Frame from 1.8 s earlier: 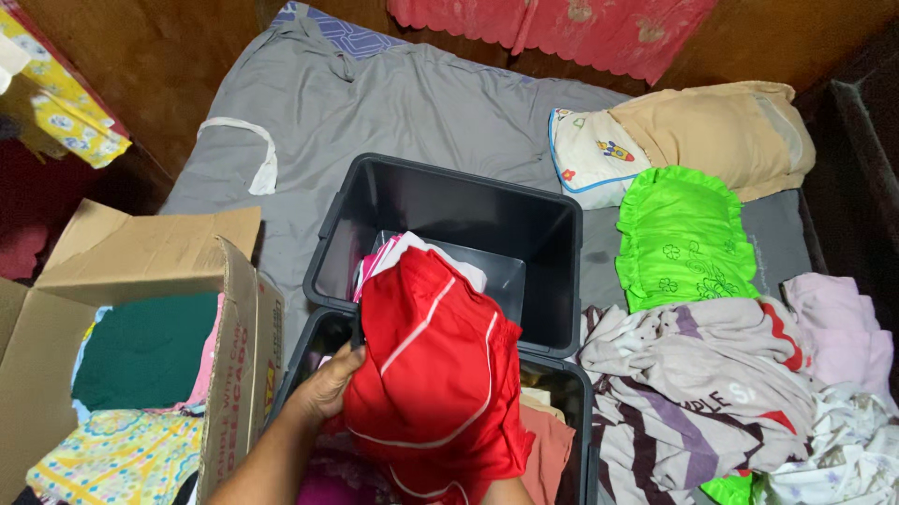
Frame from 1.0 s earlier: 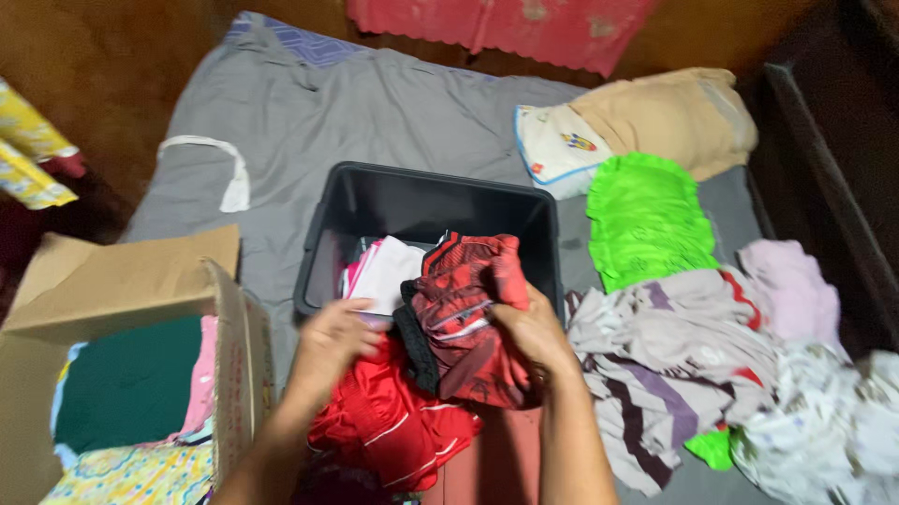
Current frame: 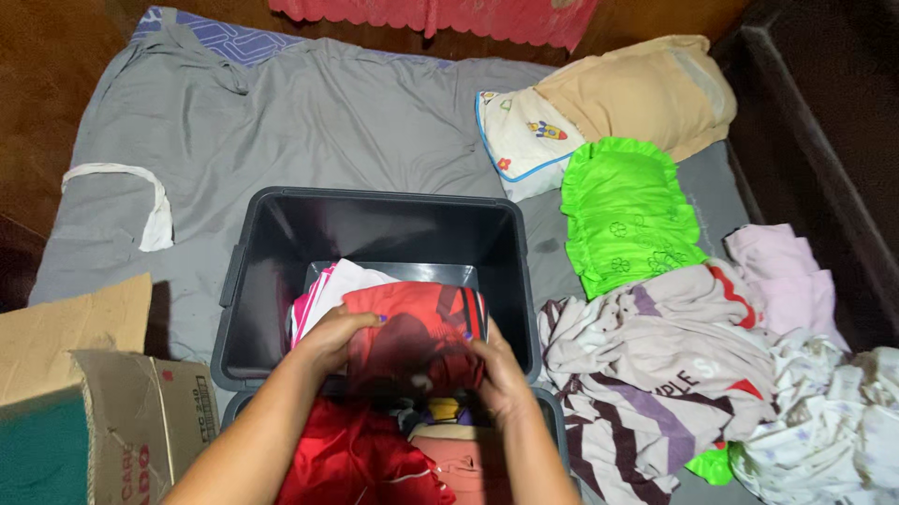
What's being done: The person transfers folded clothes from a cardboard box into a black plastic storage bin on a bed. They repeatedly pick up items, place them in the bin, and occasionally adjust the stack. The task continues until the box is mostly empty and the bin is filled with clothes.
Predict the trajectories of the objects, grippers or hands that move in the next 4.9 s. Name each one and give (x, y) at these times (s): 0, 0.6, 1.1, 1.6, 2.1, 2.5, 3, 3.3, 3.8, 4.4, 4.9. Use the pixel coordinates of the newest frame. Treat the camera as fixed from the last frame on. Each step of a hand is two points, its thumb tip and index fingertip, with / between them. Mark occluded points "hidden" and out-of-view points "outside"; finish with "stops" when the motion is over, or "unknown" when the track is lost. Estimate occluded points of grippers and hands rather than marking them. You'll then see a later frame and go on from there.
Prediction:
red and black patterned garment: (414, 337) (438, 308) (427, 300) (412, 292) stops
dark green folded garment: (42, 452) (42, 452) (42, 452) (42, 452) (42, 452) (42, 452) (10, 474) (1, 482) outside outside (180, 418)
cardboard box: (91, 414) (91, 414) (91, 414) (91, 414) (91, 414) (144, 494) (150, 485) (166, 469) (154, 471) (54, 458) (54, 458)
left hand: (377, 320)/(378, 310) (410, 311)/(403, 293) (403, 322)/(393, 289) (276, 398)/(258, 336) outside outside (70, 473)/(21, 457) (79, 473)/(12, 455) outside outside (87, 434)/(111, 443)
right hand: (466, 343)/(466, 308) (492, 317)/(515, 282) (434, 334)/(443, 296) (296, 394)/(276, 339) outside outside (97, 503)/(80, 462) (107, 499)/(106, 458) outside/(72, 469) outside (181, 489)/outside

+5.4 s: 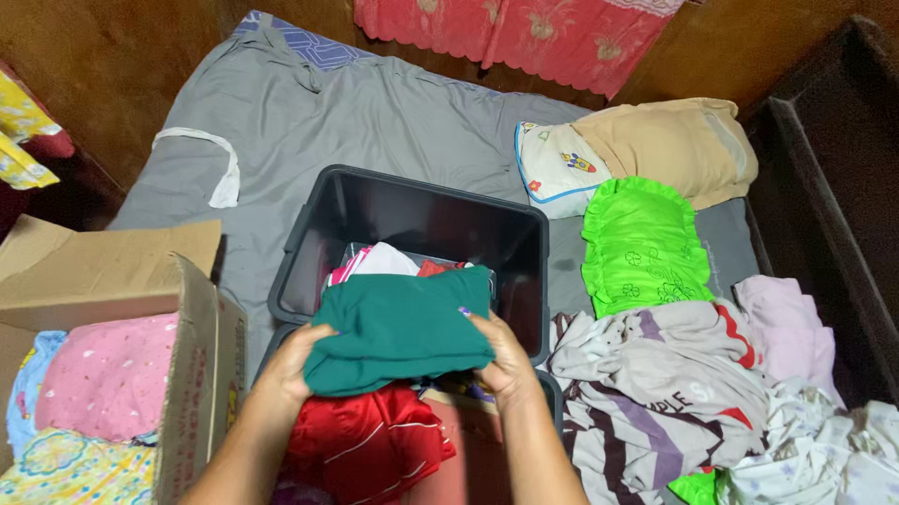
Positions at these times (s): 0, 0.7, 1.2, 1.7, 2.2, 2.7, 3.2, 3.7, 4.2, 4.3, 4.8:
red satin shorts with white piping: (368, 442) (368, 442) (368, 442) (368, 442) (368, 442) (317, 442) outside outside outside outside (347, 503)
dark green folded garment: (400, 330) (442, 307) (471, 289) (493, 435) (484, 488) outside stops
left hand: (334, 332)/(355, 325) (406, 289)/(408, 275) (431, 280)/(432, 253) (447, 434)/(447, 379) outside/(424, 487) (322, 453)/(339, 425) (299, 481)/(322, 416) (254, 417)/(269, 373) (267, 411)/(287, 368) (284, 443)/(299, 382) (207, 373)/(215, 337)
right hand: (465, 313)/(456, 302) (495, 303)/(492, 287) (530, 297)/(528, 274) (560, 454)/(560, 416) outside/(569, 491) outside/(368, 437) (357, 479)/(353, 441) (434, 445)/(422, 413) (489, 421)/(477, 409) (506, 399)/(499, 387) (514, 387)/(513, 375)

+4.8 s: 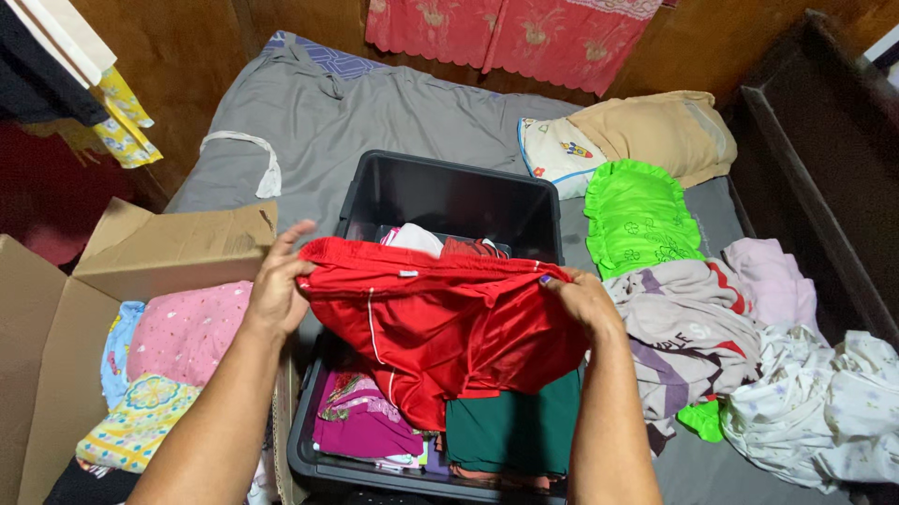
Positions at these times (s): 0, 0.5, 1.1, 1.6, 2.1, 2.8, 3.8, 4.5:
red satin shorts with white piping: (438, 323) (456, 312) (441, 304) (436, 295) (455, 289) (462, 309) (450, 260) (408, 310)
left hand: (315, 267)/(322, 236) (350, 282)/(370, 265) (284, 212)/(292, 211) (474, 250)/(462, 183) (427, 238)/(471, 198) (367, 183)/(419, 163) (389, 239)/(385, 218) (339, 322)/(347, 311)
right hand: (543, 284)/(541, 279) (563, 274)/(554, 258) (595, 318)/(576, 306) (495, 217)/(458, 222) (486, 283)/(493, 247) (569, 322)/(516, 313) (523, 267)/(530, 268) (470, 356)/(464, 348)

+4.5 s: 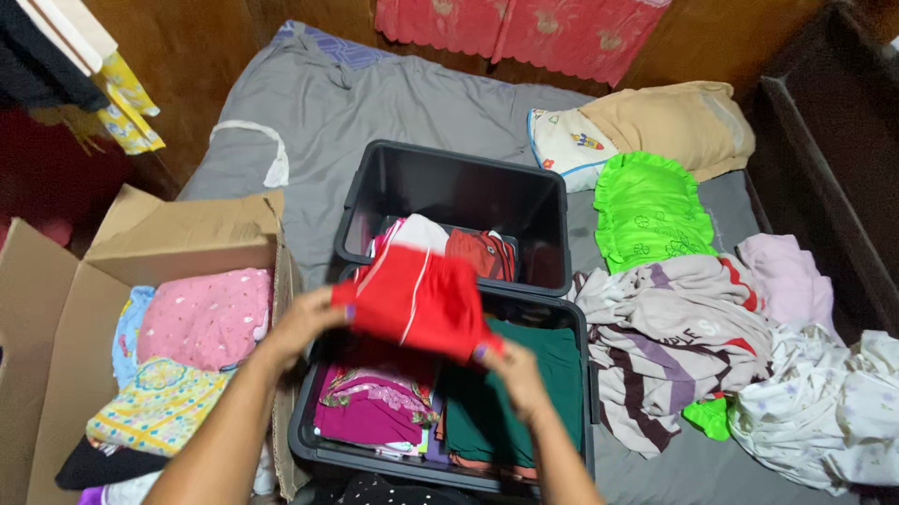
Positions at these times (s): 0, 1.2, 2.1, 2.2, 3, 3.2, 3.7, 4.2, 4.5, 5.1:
red satin shorts with white piping: (417, 302) (383, 349) (469, 274) (485, 257) (486, 247) stops
yellow patterned garment: (159, 407) (159, 407) (159, 407) (159, 407) (159, 407) (159, 407) (159, 407) (167, 399) (169, 393) (223, 227)
left hand: (348, 313)/(356, 302) (395, 384)/(409, 331) (470, 219)/(479, 225) (491, 208)/(497, 204) (471, 238)/(470, 220) (434, 217)/(433, 195) (143, 314)/(139, 285) (134, 401)/(73, 408) (135, 372)/(129, 366) (100, 281)/(118, 252)
right hand: (478, 351)/(473, 342) (439, 364)/(430, 338) (527, 264)/(509, 262) (516, 254)/(513, 254) (513, 273)/(527, 256) (448, 246)/(452, 224) (203, 304)/(186, 284) (261, 351)/(255, 336) (194, 350)/(201, 359) (201, 272)/(189, 247)

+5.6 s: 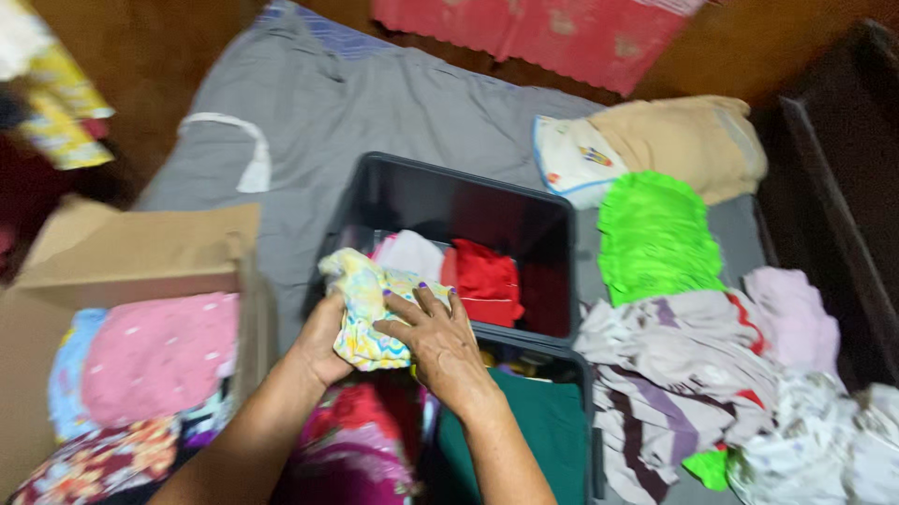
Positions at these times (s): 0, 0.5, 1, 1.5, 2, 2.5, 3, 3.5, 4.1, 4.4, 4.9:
yellow patterned garment: (379, 309) (498, 268) (504, 285) stops
left hand: (355, 290)/(386, 289) (492, 258)/(499, 256) (462, 291)/(447, 277) (358, 280)/(365, 256) outside outside outside outside outside outside outside
right hand: (419, 352)/(378, 328) (569, 326)/(578, 291) (571, 334)/(561, 307) (354, 312)/(357, 264) outside outside outside outside outside outside outside

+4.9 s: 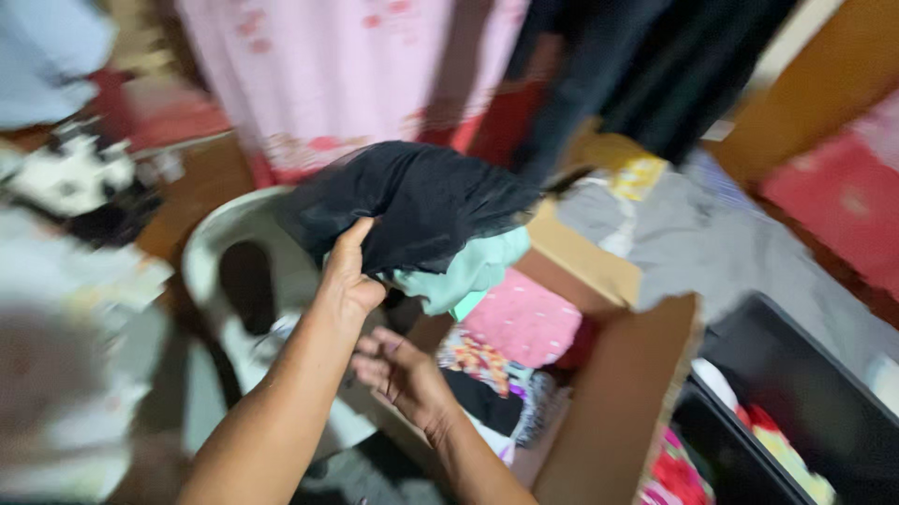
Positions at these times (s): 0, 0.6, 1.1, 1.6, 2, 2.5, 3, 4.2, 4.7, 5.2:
black and mint folded clothes stack: (414, 213) (708, 430) (807, 497) outside (842, 501) outside outside (792, 467) stops
left hand: (371, 216)/(388, 216) (751, 423)/(751, 415) outside/(890, 496) outside outside/(882, 457) (783, 495)/(810, 453) outside (517, 339)/(512, 326) (433, 358)/(419, 345) (438, 365)/(426, 361)
right hand: (388, 348)/(376, 336) outside/(884, 474) outside outside outside outside outside (640, 370)/(638, 333) (513, 388)/(507, 372) (471, 399)/(491, 348)

